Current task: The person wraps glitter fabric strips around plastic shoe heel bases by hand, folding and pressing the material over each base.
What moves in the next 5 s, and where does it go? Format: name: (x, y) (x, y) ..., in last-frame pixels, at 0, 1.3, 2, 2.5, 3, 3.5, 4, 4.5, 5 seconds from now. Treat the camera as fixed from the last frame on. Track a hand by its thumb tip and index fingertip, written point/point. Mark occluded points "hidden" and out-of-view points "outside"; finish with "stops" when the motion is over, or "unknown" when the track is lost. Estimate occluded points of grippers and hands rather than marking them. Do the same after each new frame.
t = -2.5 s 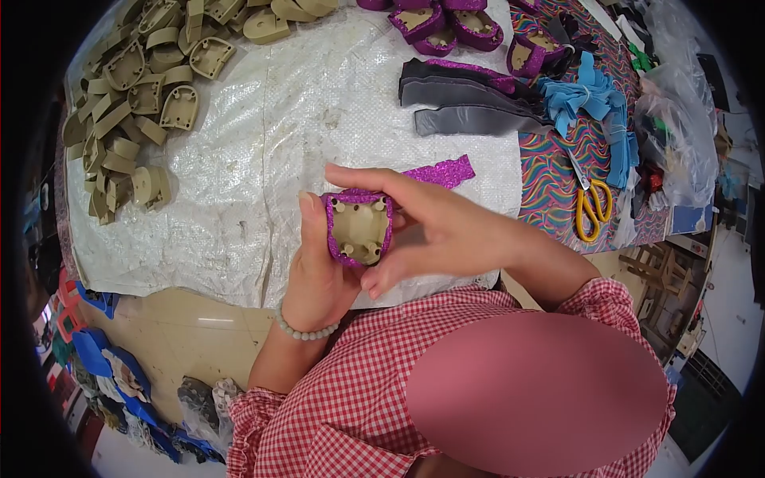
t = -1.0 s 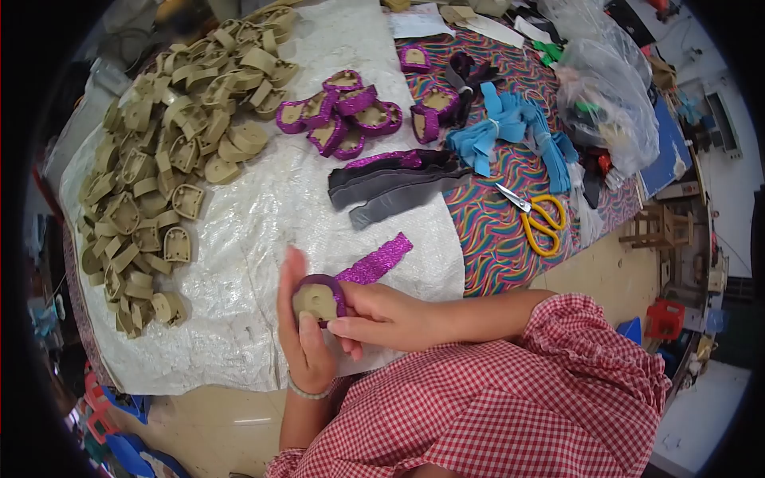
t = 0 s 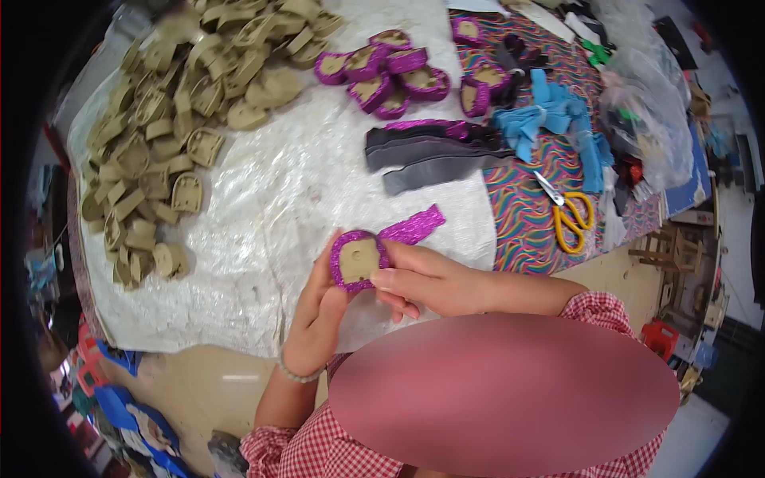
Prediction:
heel base wrapped in purple glitter: (359, 259) (457, 103) stops
purple glitter strip: (412, 227) (381, 241) (358, 262) (339, 219) (343, 225) (415, 248) (642, 189) (302, 267) (436, 208)
purple glitter strip with black backing: (412, 227) (377, 242) (343, 272) (327, 223) (324, 228) (424, 277) (441, 304) stops
beige plastic heel base: (186, 192) (186, 192) (186, 192) (186, 192) (186, 192) (186, 192) (186, 192) (186, 192) (178, 170)
left hand: (343, 282)/(348, 243) (343, 277)/(331, 262) (294, 282)/(293, 270) (333, 283)/(328, 261) (351, 290)/(335, 261) (409, 314)/(404, 283) (304, 317)/(288, 291) (339, 311)/(348, 273) (198, 211)/(206, 175)
right hand: (373, 278)/(380, 296) (414, 198)/(392, 177) (411, 239)/(394, 222) (347, 281)/(346, 255) (363, 265)/(356, 255) (437, 292)/(428, 288) (665, 210)/(661, 199) (389, 334)/(358, 301) (394, 225)/(390, 217)

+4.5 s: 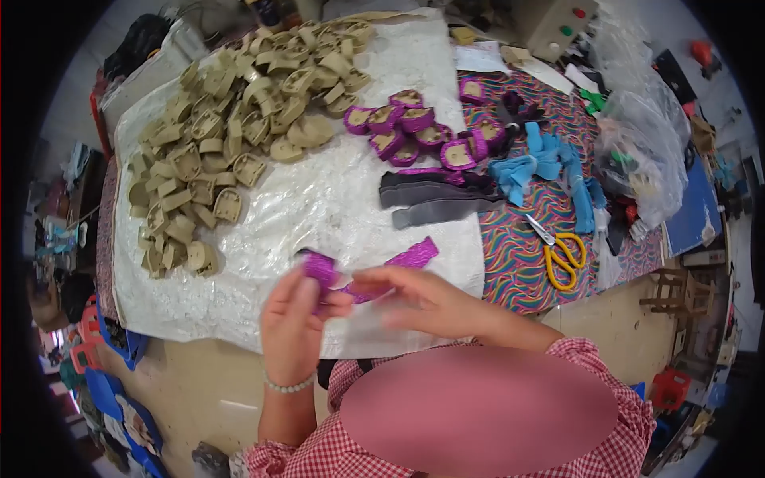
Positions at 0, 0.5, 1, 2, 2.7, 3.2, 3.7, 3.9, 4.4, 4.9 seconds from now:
purple glitter strip: (318, 270) (423, 235) (447, 227) (389, 257) (391, 258) (388, 243) (391, 241) (389, 245) (389, 264) (378, 266)
beige plastic heel base: (227, 206) (223, 183) (289, 246) (330, 264) (334, 265) (334, 268) (340, 270) (343, 265) (347, 263) (354, 263)
left hand: (341, 300)/(353, 274) (237, 219)/(249, 192) (290, 255)/(280, 225) (343, 296)/(317, 247) (347, 298)/(319, 248) (344, 294)/(319, 244) (357, 302)/(321, 238) (359, 295)/(324, 242) (370, 293)/(336, 239) (374, 297)/(339, 235)
right hand: (378, 322)/(357, 294) (393, 244)/(390, 238) (406, 242)/(398, 227) (359, 276)/(363, 265) (356, 278)/(365, 263) (370, 263)/(368, 259) (365, 270)/(360, 252) (375, 257)/(373, 245) (371, 267)/(369, 248) (374, 269)/(370, 251)

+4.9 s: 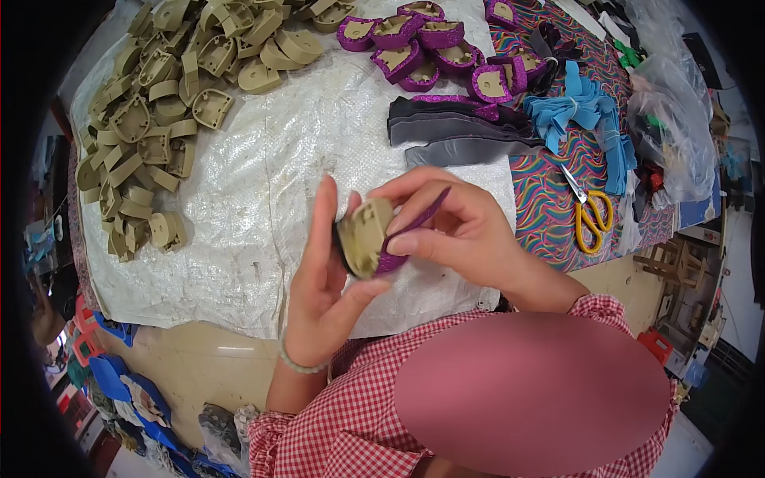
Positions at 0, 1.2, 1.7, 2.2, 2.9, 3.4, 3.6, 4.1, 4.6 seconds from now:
purple glitter strip: (400, 239) (389, 227) (365, 236) (376, 246) (376, 258) (345, 274) (358, 273) (360, 275) (343, 259)
beige plastic heel base: (366, 238) (380, 240) (369, 233) (384, 245) (387, 248) (372, 264) (368, 252) (373, 256) (373, 258)
left hand: (396, 284)/(339, 191) (383, 272)/(372, 206) (376, 271)/(354, 219) (391, 292)/(371, 233) (380, 273)/(360, 215) (311, 254)/(373, 213) (300, 250)/(367, 213) (319, 243)/(376, 215) (355, 251)/(383, 214)
right hand: (396, 244)/(388, 219) (406, 250)/(407, 240) (406, 248)/(404, 228) (401, 259)/(381, 200) (398, 262)/(377, 206) (397, 311)/(366, 213) (393, 303)/(364, 223) (384, 303)/(349, 231) (387, 308)/(365, 203)

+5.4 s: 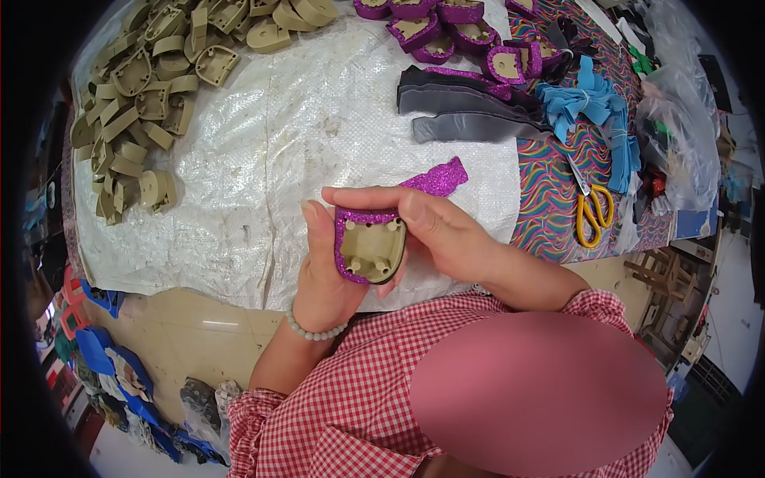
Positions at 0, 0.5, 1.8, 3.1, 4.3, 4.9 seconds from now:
purple glitter strip: (343, 247) (332, 242) (335, 242) (371, 201) (420, 65) (420, 65)
purple glitter strip with black backing: (433, 180) (433, 180) (433, 180) (433, 180) (388, 205) (365, 194)
beige plastic heel base: (369, 246) (360, 241) (362, 245) (375, 217) (421, 52) (421, 52)
left hand: (290, 201)/(399, 236) (289, 191)/(392, 220) (391, 282)/(366, 174) (358, 234)/(374, 214) (343, 249)/(326, 237) (317, 253)/(309, 234)
right hand: (404, 191)/(344, 194) (382, 255)/(345, 190) (395, 241)/(387, 259) (409, 211)/(397, 193) (393, 284)/(380, 277) (375, 236)/(371, 221)

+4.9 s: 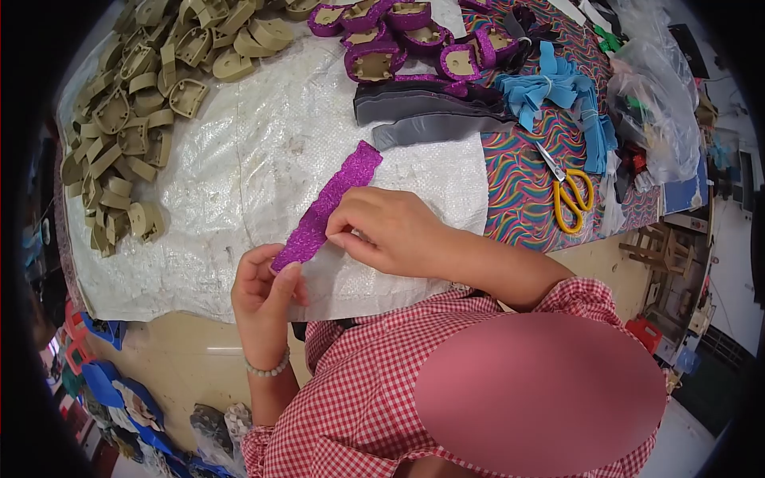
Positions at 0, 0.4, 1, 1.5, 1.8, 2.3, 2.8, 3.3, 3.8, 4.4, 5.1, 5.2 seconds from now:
purple glitter strip with black backing: (326, 206) (312, 224) (335, 231) (342, 225) (353, 217) (325, 201) (301, 243) (362, 262) (357, 215) (334, 233) (329, 247) (329, 247)
purple glitter strip: hidden hidden hidden hidden hidden hidden hidden hidden hidden (388, 203) (414, 263) (457, 219)
left hand: (292, 266)/(283, 249) (248, 237)/(242, 222) (336, 228)/(333, 218) (338, 230)/(341, 212) (345, 250)/(333, 211) (312, 235)/(324, 208) (251, 267)/(255, 256) (330, 279)/(328, 263) (286, 257)/(297, 247) (272, 264)/(265, 243) (271, 241)/(260, 217) (172, 226)/(150, 217)
right hand: (343, 245)/(337, 231) (356, 196)/(350, 170) (376, 225)/(367, 202) (376, 221)/(376, 216) (371, 207)/(366, 222) (347, 224)/(338, 204) (447, 185)/(441, 181) (598, 275)/(598, 269) (499, 213)/(497, 198) (396, 191)/(395, 161) (389, 307)/(367, 286) (423, 295)/(414, 269)

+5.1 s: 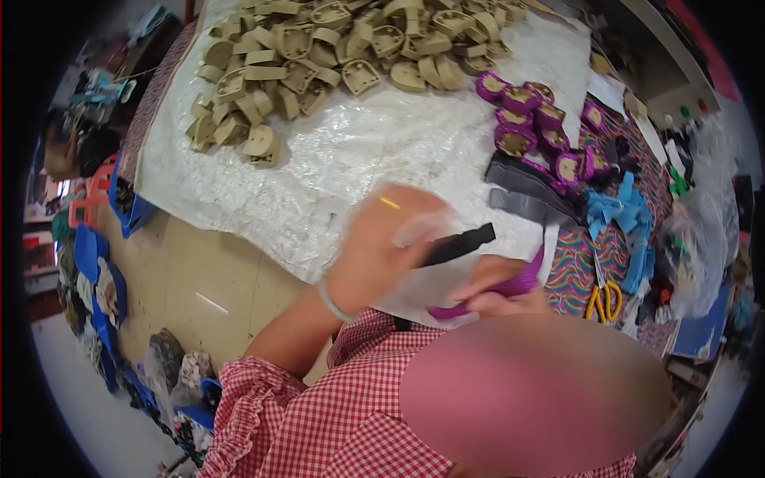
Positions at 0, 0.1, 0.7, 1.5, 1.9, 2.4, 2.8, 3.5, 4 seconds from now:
purple glitter strip: (508, 287) (554, 265) (543, 223) (411, 141) (362, 131) (527, 150) (539, 269) (505, 246) (500, 244)
beige plastic heel base: hidden hidden (326, 175) (332, 186) (358, 219) (354, 210) (468, 257) (446, 219) (445, 219)
beige plastic heel base: (262, 145) (262, 145) (353, 188) (332, 159) stops
left hand: (416, 225)/(425, 204) (317, 165)/(306, 145) (324, 179)/(318, 148) (317, 197)/(330, 157) (345, 203)/(359, 172) (338, 206)/(362, 162) (472, 273)/(470, 218) (453, 256)/(432, 190) (452, 257)/(431, 191)
right hand: (474, 312)/(469, 290) (511, 307)/(514, 287) (523, 216)/(524, 202) (408, 128)/(410, 125) (346, 107)/(341, 105) (484, 139)/(465, 121) (503, 251)/(512, 230) (467, 249)/(476, 239) (461, 244)/(475, 234)

